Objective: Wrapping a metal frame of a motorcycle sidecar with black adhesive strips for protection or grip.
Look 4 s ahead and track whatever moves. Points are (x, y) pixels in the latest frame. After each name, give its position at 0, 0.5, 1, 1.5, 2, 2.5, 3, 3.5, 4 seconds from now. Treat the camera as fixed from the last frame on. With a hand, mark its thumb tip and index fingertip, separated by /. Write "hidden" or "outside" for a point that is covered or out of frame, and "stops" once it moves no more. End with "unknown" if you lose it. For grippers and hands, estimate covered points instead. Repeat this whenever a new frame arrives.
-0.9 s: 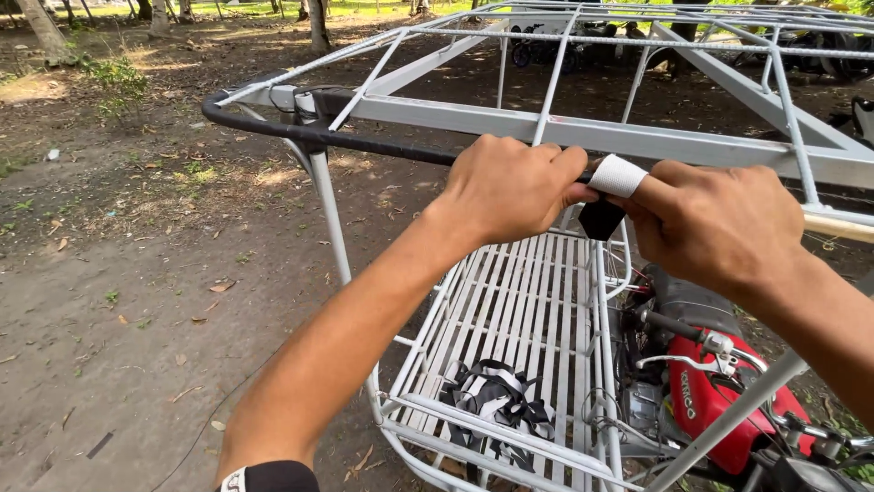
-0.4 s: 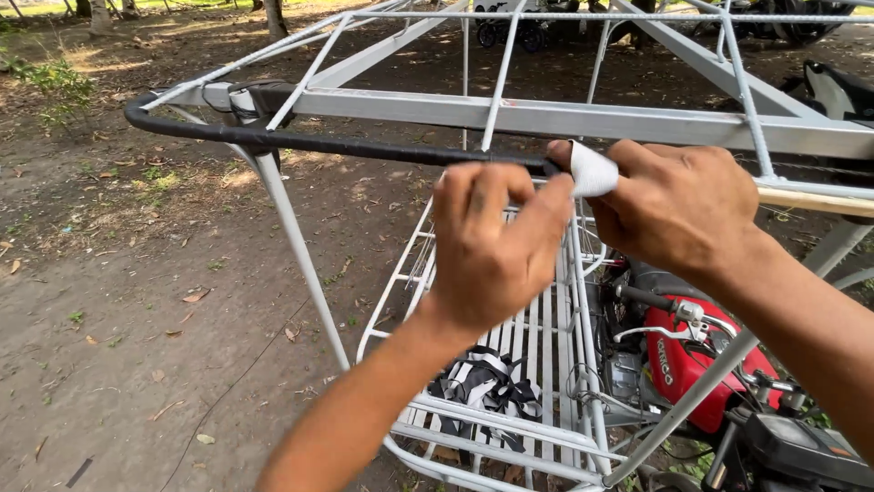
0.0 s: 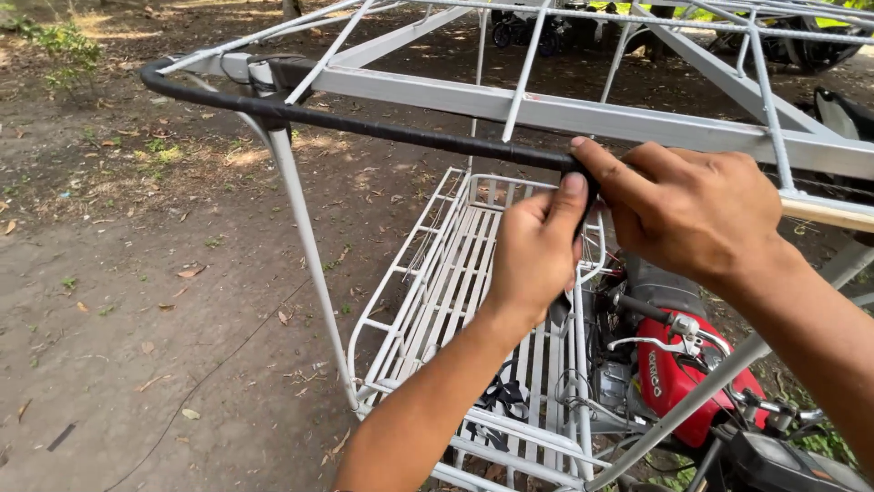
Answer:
black wrapping strip with white backing: (584, 202) (592, 204) (612, 153) (651, 122) (602, 240) (602, 213) (614, 211) (642, 139) (635, 153)
left hand: (575, 181)/(590, 212) (592, 242)/(625, 285) (624, 159)/(629, 189) (581, 166)/(578, 203) (602, 178)/(608, 224) (602, 241)/(627, 296) (613, 231)/(627, 267) (639, 146)/(629, 176) (582, 149)/(617, 184)
right hand: (609, 181)/(571, 144) (634, 175)/(615, 160) (602, 137)/(633, 204) (603, 146)/(610, 167) (611, 320)/(601, 305) (638, 184)/(670, 184) (636, 150)/(676, 216) (621, 150)/(673, 219) (641, 188)/(636, 175)

